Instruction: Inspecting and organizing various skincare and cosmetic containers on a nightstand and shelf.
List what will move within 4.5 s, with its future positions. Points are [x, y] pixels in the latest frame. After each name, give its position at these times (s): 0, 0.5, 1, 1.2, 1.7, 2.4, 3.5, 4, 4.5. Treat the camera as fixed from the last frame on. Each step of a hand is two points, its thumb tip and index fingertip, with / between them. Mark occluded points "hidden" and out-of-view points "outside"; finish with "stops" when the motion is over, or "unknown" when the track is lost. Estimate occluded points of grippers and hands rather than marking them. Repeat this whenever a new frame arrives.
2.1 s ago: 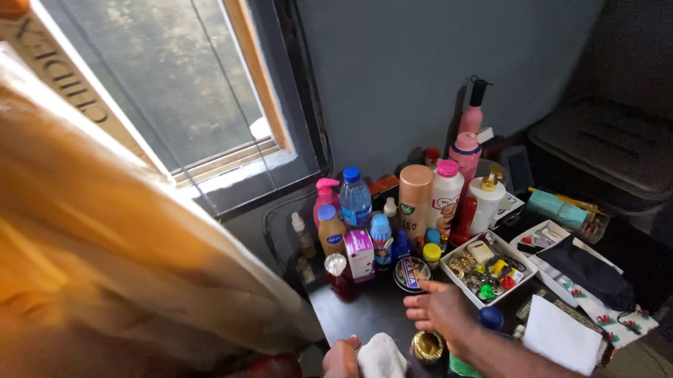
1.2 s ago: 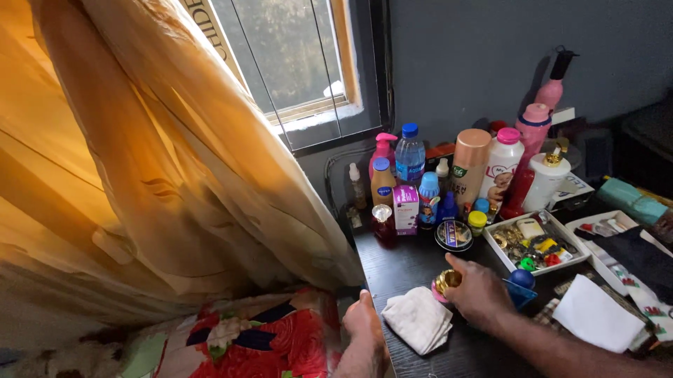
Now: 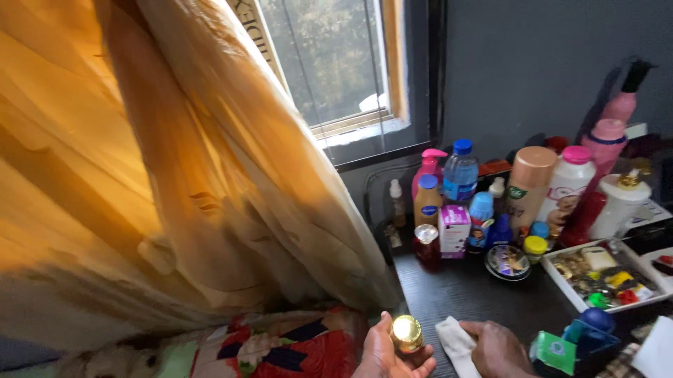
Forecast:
small jar with gold lid: [407, 336] [434, 324] [456, 318] [459, 311] [471, 321] [470, 335] [460, 319] [469, 308] [488, 316]
white wiping cloth: [457, 344] [452, 320] [459, 295] [473, 300] [473, 304] [490, 345] [491, 351] [513, 340] [539, 338]
left hand: [383, 313]/[413, 326] [426, 305]/[448, 314] [447, 288]/[459, 288] [446, 288]/[460, 290] [448, 288]/[461, 295] [460, 304]/[473, 315] [467, 312]/[452, 304] [490, 308]/[461, 301] [498, 326]/[471, 301]
right hand: [476, 344]/[462, 324] [465, 317]/[458, 298] [466, 306]/[464, 282] [467, 310]/[470, 291] [474, 300]/[468, 297] [478, 311]/[468, 309] [484, 320]/[464, 312] [493, 304]/[474, 299] [507, 303]/[486, 305]

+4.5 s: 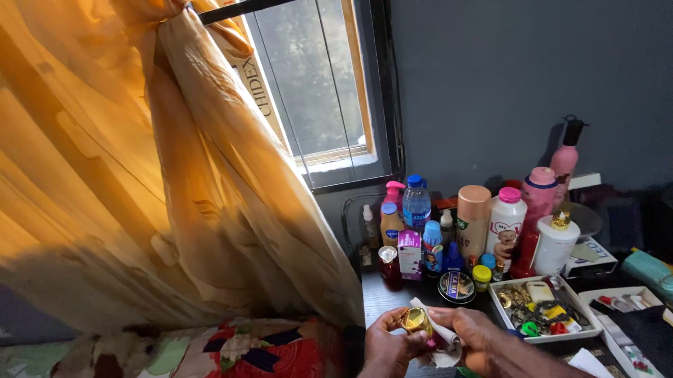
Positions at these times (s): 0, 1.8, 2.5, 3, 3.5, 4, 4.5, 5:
small jar with gold lid: [416, 323] [396, 332] [440, 325] [450, 314] [462, 296] [460, 292] [458, 290] [461, 276]
white wiping cloth: [443, 340] [423, 362] stops
left hand: [422, 333]/[409, 312] [400, 338]/[394, 323] [412, 305]/[426, 314] [399, 277]/[440, 304] [423, 266]/[455, 286] [423, 264]/[453, 285] [421, 267]/[444, 289] [381, 270]/[414, 284]
right hand: [430, 313]/[416, 315] [423, 340]/[436, 339] [445, 327]/[445, 319] [486, 293]/[455, 312] [493, 273]/[473, 295] [489, 266]/[472, 291] [492, 269]/[477, 293] [504, 252]/[482, 273]

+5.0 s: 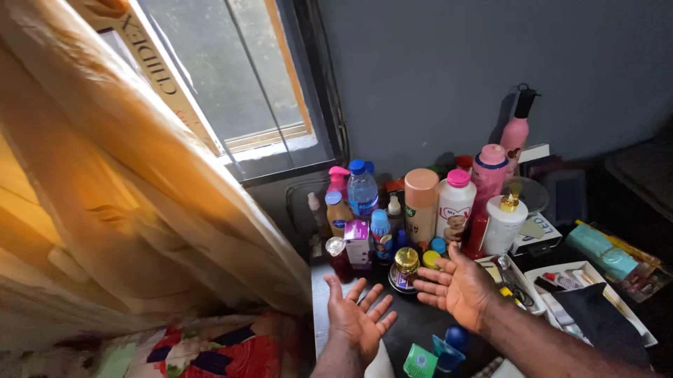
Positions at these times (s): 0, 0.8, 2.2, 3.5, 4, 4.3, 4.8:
white wiping cloth: [380, 364] [380, 364] [358, 355] outside outside outside outside
small green box: [420, 362] [420, 362] [420, 362] [420, 362] outside outside outside
left hand: [324, 278]/[364, 282] [263, 355]/[315, 361] [331, 334]/[353, 344] [405, 336]/[408, 351] [413, 359]/[422, 371] outside/[419, 375] [396, 376]/outside
right hand: [454, 244]/[433, 263] [383, 326]/[376, 342] [356, 356]/[367, 331] outside outside outside outside

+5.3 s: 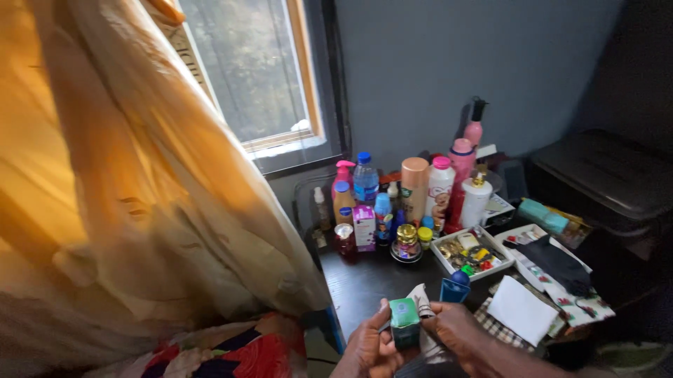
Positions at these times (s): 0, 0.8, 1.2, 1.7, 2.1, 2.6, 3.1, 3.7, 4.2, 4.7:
white wiping cloth: [428, 325] [426, 313] [468, 326] [445, 349] outside outside outside outside [426, 350] [437, 366]
small green box: [405, 320] [397, 297] [434, 313] [409, 351] outside outside outside outside outside [393, 361]
left hand: [384, 300]/[407, 309] [386, 292]/[406, 289] [427, 309]/[434, 304] [411, 340]/[415, 348] outside/[376, 374] outside/[350, 369] outside/[359, 362] [360, 362]/[360, 352] [386, 367]/[370, 357] [375, 358]/[367, 340]
right hand: [419, 325]/[408, 320] [426, 307]/[418, 307] [464, 322]/[455, 321] [446, 355]/[432, 339] outside outside outside outside [427, 343]/[413, 337] [428, 355]/[421, 363]

